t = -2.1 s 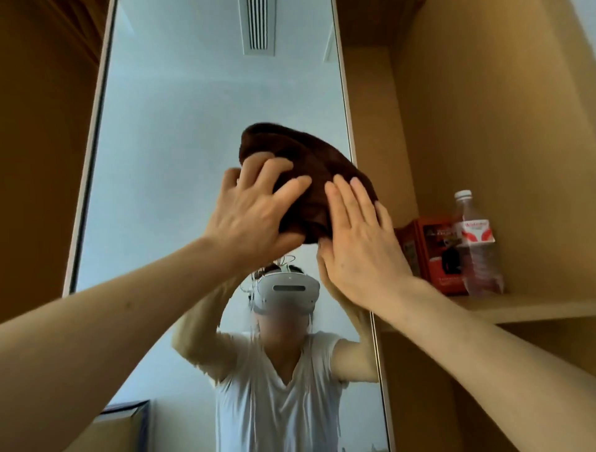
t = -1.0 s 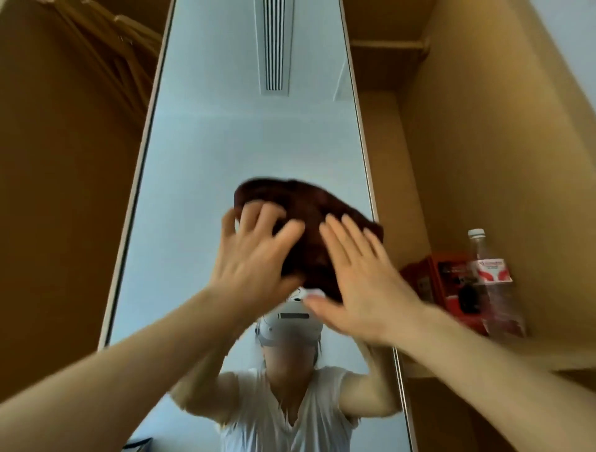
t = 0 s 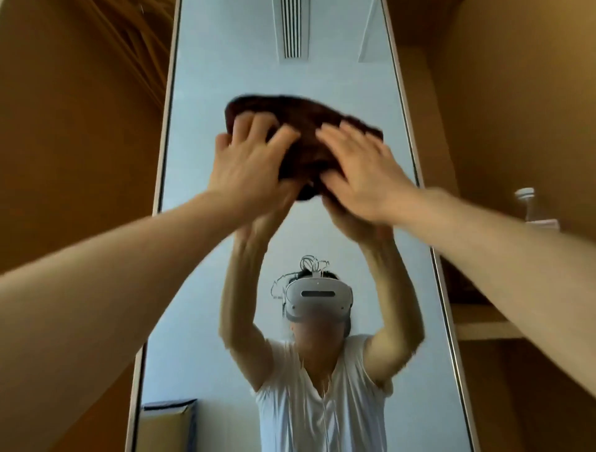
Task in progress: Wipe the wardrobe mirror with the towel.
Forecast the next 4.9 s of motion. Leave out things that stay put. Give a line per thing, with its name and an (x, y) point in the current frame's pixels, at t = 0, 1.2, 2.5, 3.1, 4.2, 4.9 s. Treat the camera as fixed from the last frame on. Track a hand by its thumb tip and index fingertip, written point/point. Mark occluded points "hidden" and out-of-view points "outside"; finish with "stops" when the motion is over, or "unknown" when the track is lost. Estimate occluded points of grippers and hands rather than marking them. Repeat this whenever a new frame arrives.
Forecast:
dark brown towel: (303, 140) (332, 154) (353, 235) (364, 306) (377, 342) outside
left hand: (302, 175)/(292, 133) (330, 191)/(320, 153) (343, 284)/(338, 238) (357, 355)/(351, 307) (372, 391)/(369, 349) outside
right hand: (325, 169)/(320, 125) (352, 191)/(350, 145) (378, 290)/(374, 236) (390, 373)/(383, 313) (419, 413)/(416, 358) outside

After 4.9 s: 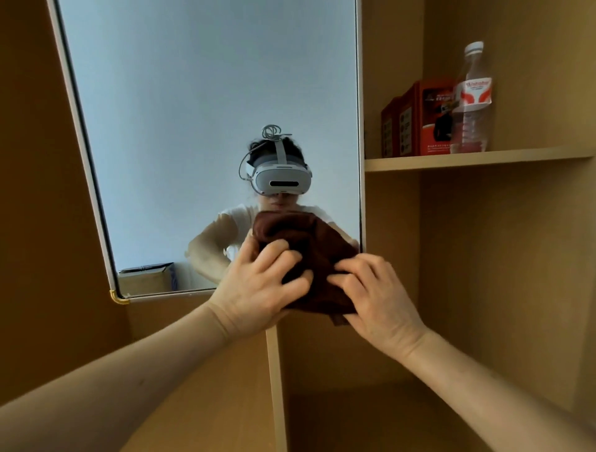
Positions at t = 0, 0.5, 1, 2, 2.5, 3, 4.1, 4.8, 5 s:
dark brown towel: (309, 261) (307, 174) (289, 116) (243, 191) (228, 184) (231, 211) (215, 157) (219, 145) (214, 141)
left hand: (300, 285)/(303, 267) (302, 210)/(299, 185) (285, 154)/(279, 132) (241, 228)/(237, 199) (224, 223)/(215, 198) (216, 241)/(219, 225) (222, 202)/(209, 170) (98, 107)/(73, 102) (92, 102)/(110, 141)
right hand: (335, 306)/(331, 274) (338, 210)/(341, 190) (330, 158)/(323, 126) (282, 218)/(276, 196) (272, 213)/(260, 191) (277, 247)/(263, 221) (235, 212)/(221, 139) (225, 168)/(217, 127) (224, 158)/(207, 108)

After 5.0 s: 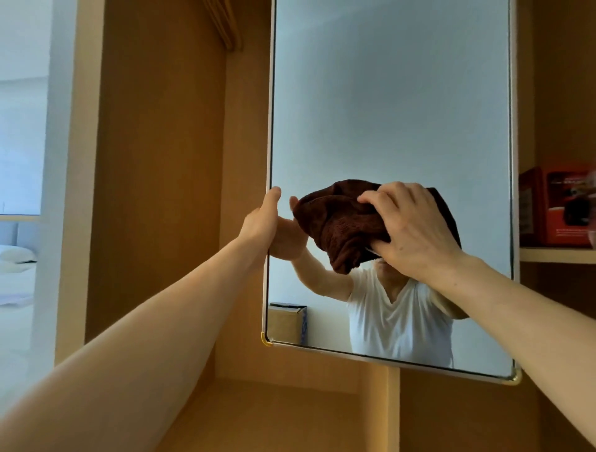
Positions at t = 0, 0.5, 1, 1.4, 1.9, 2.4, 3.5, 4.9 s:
dark brown towel: (365, 222) (324, 268) (322, 141) (325, 283) (338, 329) (387, 350) (331, 362) (336, 248)
left hand: (275, 187)/(269, 212) (244, 186)/(274, 220) (246, 186)/(270, 225) (257, 189)/(277, 222) (264, 204)/(267, 225) (249, 272)/(270, 302) (265, 269)/(280, 287) (299, 296)/(285, 300)
right hand: (371, 237)/(363, 196) (296, 325)/(291, 263) (284, 178)/(290, 124) (293, 325)/(292, 274) (308, 382)/(313, 324) (363, 407)/(360, 350) (319, 398)/(300, 364) (322, 285)/(319, 214)

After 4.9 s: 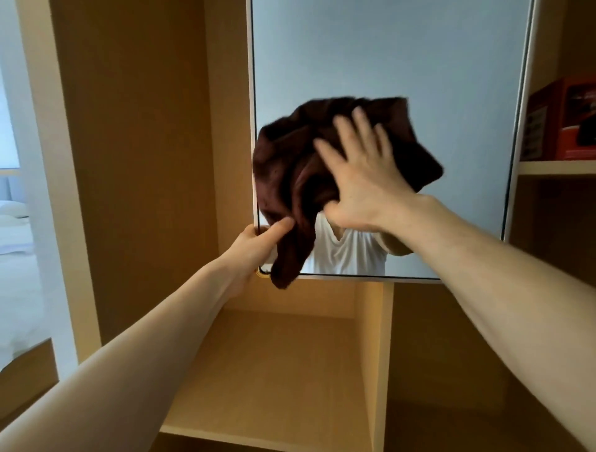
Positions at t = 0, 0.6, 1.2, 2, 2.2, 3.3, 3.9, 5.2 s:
dark brown towel: (333, 168) (312, 121) (295, 194) (338, 97) (339, 192) (479, 105) (436, 151) (467, 220)
left hand: (295, 220)/(283, 228) (259, 201)/(272, 219) (231, 201)/(279, 225) (225, 213)/(261, 242) (233, 209)/(276, 237) (447, 91)/(442, 97) (414, 127)/(399, 89) (451, 268)/(467, 206)
right hand: (319, 206)/(315, 132) (295, 158)/(284, 100) (305, 223)/(270, 181) (316, 138)/(316, 71) (341, 244)/(317, 178) (508, 47)/(472, 47) (452, 139)/(460, 107) (463, 253)/(479, 207)

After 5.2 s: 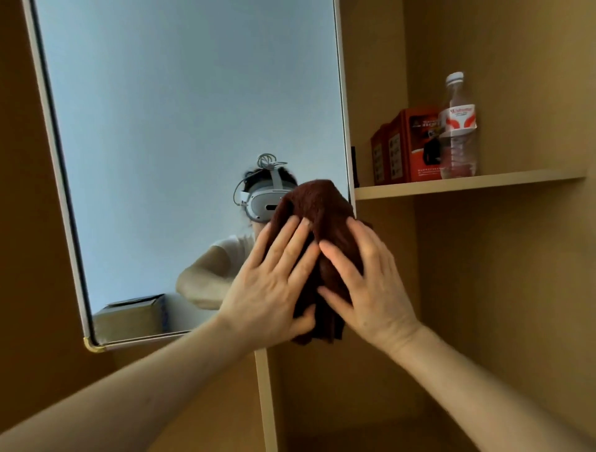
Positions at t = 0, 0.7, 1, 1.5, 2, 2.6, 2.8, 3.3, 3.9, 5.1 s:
dark brown towel: (319, 250) (316, 223) (284, 84) (281, 132) (294, 208) (284, 274) (262, 153) (245, 274) (222, 253) (198, 196)
left hand: (314, 301)/(316, 235) (306, 264)/(313, 206) (287, 119)/(283, 57) (274, 177)/(272, 119) (286, 249)/(290, 194) (254, 322)/(284, 265) (241, 198)/(258, 148) (235, 318)/(242, 252) (217, 291)/(216, 228) (61, 143)/(73, 155)
right hand: (320, 284)/(324, 236) (324, 249)/(327, 201) (296, 104)/(296, 47) (297, 157)/(295, 106) (316, 230)/(308, 189) (310, 312)/(295, 274) (301, 189)/(289, 140) (261, 277)/(268, 266) (243, 246)/(242, 236) (204, 193)/(205, 165)

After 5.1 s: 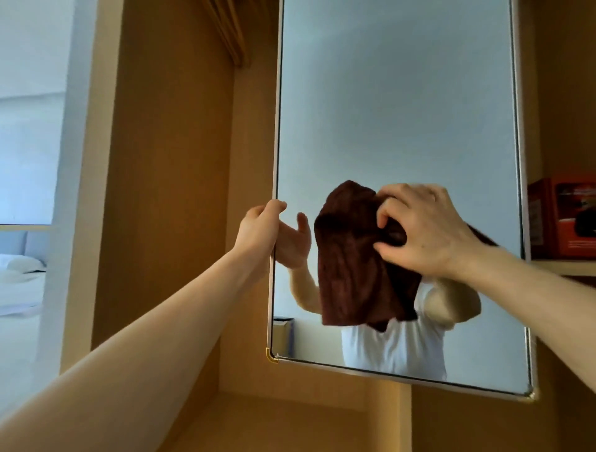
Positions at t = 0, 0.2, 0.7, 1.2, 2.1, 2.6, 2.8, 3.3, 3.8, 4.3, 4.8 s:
dark brown towel: (372, 252) (367, 179) (322, 270) (329, 280) (326, 333) (417, 232) (421, 312) (458, 253) (448, 173) (445, 222) (437, 309)
left hand: (280, 202)/(275, 208) (276, 193)/(280, 220) (255, 199)/(290, 224) (248, 198)/(285, 233) (244, 199)/(276, 233) (294, 212)/(278, 229) (321, 230)/(291, 200) (488, 270)/(445, 222) (445, 199)/(431, 150) (427, 244)/(422, 200) (427, 339)/(419, 275)
right hand: (378, 250)/(383, 227) (369, 166)/(357, 136) (297, 293)/(287, 243) (304, 295)/(295, 251) (312, 352)/(292, 310) (394, 240)/(399, 199) (398, 328)/(388, 282) (469, 256)/(461, 219) (454, 174)/(463, 136) (454, 234)/(463, 196) (449, 327)/(453, 291)

